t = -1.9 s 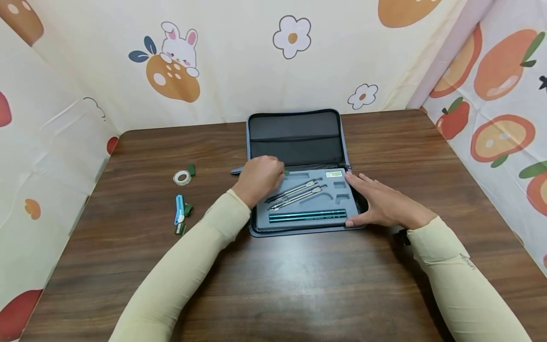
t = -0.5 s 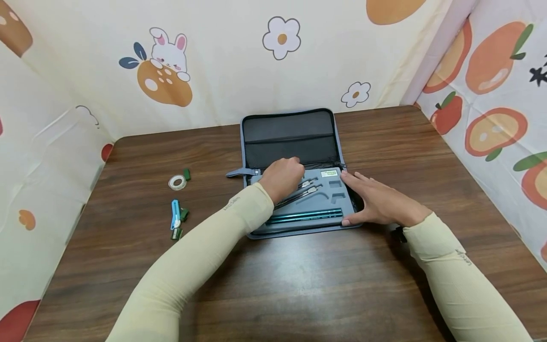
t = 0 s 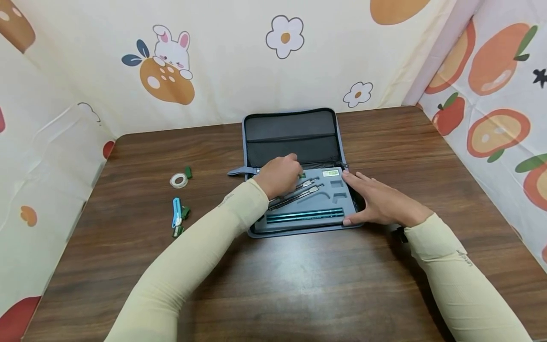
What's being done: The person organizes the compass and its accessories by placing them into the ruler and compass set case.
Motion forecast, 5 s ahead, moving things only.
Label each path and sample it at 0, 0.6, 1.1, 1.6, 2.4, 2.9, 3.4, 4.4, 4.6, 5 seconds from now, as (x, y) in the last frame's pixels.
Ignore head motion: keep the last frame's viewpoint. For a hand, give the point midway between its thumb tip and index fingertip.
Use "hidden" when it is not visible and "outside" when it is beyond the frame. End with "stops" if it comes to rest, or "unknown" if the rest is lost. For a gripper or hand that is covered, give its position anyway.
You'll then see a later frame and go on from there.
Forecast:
white tape roll: (179, 181) (179, 181) (179, 180) (179, 179) (188, 176) (226, 171) (264, 181) stops
left hand: (299, 178) (258, 169) (203, 175) (178, 178) (186, 176) (226, 171) (265, 179) (265, 187) (256, 184) (220, 178)

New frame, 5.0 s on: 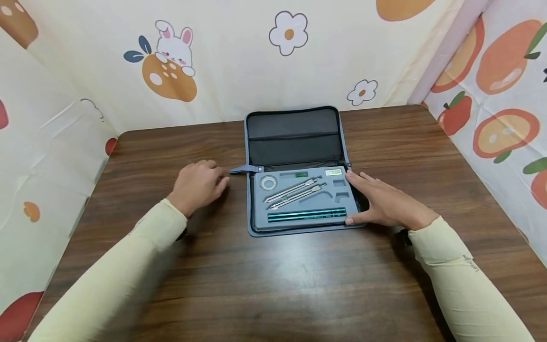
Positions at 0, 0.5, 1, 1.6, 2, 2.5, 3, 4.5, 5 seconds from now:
small green lead box: (194, 170) (195, 170) (194, 172) (226, 165) (253, 168) (287, 173) (293, 174) (287, 174) (287, 174)
left hand: (223, 176) (191, 171) (188, 174) (221, 166) (257, 161) (284, 171) (289, 175) (176, 202) (169, 200)

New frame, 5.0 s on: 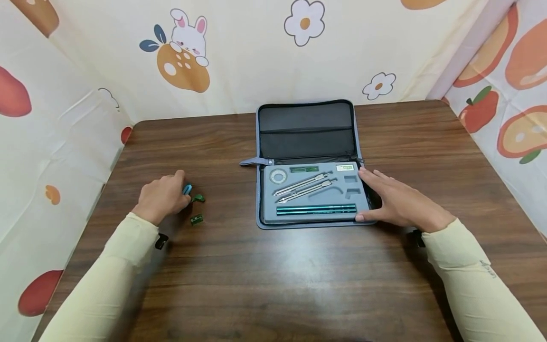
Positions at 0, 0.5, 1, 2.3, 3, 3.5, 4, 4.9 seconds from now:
blue utility knife: (187, 190) (214, 173) (284, 173) (331, 192) (325, 193) stops
green angled compass attachment: (199, 199) (199, 199) (199, 199) (199, 199) (199, 199) (199, 198) (199, 197) (227, 192)
left hand: (181, 191) (215, 173) (283, 171) (322, 192) (291, 183) (231, 180) (193, 192) (228, 191)

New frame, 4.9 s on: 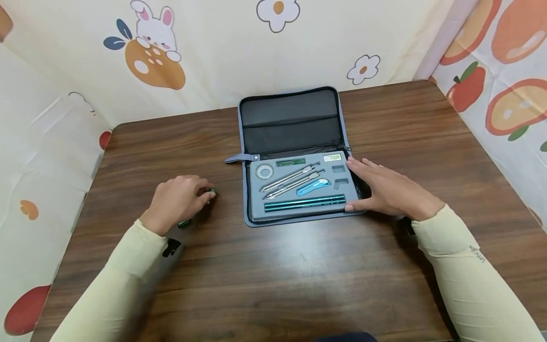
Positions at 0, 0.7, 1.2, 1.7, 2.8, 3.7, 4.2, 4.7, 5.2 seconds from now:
green angled compass attachment: (211, 193) (290, 185) (346, 179) (347, 181) (340, 182) stops
green pencil sharpener: (185, 223) (185, 223) (185, 223) (185, 223) hidden hidden (185, 213) (219, 187) (285, 168)
left hand: (211, 192) (312, 178) (347, 179) (346, 183) (243, 188) (189, 219) (184, 217) (222, 187) (288, 168)

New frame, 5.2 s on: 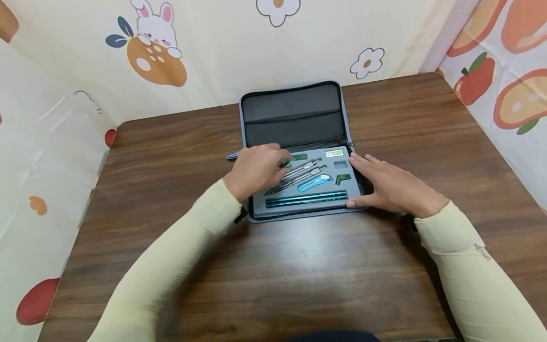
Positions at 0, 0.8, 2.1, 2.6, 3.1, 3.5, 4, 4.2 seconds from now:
green pencil sharpener: (286, 164) (346, 163) (341, 165) stops
blue zippered compass set case: (300, 152) (300, 152) (300, 152) (300, 154) (300, 152) (302, 151) (308, 169) (307, 177)
left hand: (289, 165) (349, 163) (243, 96) (246, 95) (242, 85) (234, 94) (249, 138) (256, 158)

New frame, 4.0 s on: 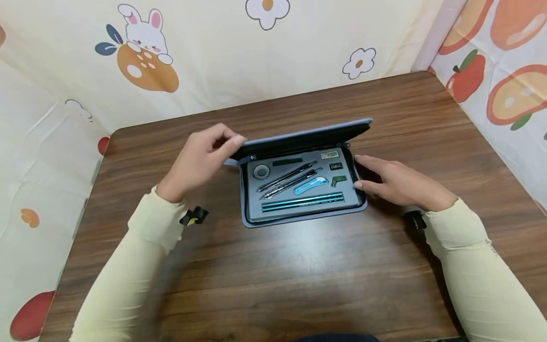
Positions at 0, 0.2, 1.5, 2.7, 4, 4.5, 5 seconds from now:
blue zippered compass set case: (301, 171) (301, 179) (300, 181) (302, 181) (295, 177) (275, 178) (266, 181)
left hand: (240, 142) (248, 162) (266, 219) (281, 213) (280, 214) (288, 239) (279, 223)
right hand: (358, 169) (359, 162) (354, 147) (368, 158) (373, 185) (342, 142) (318, 129)

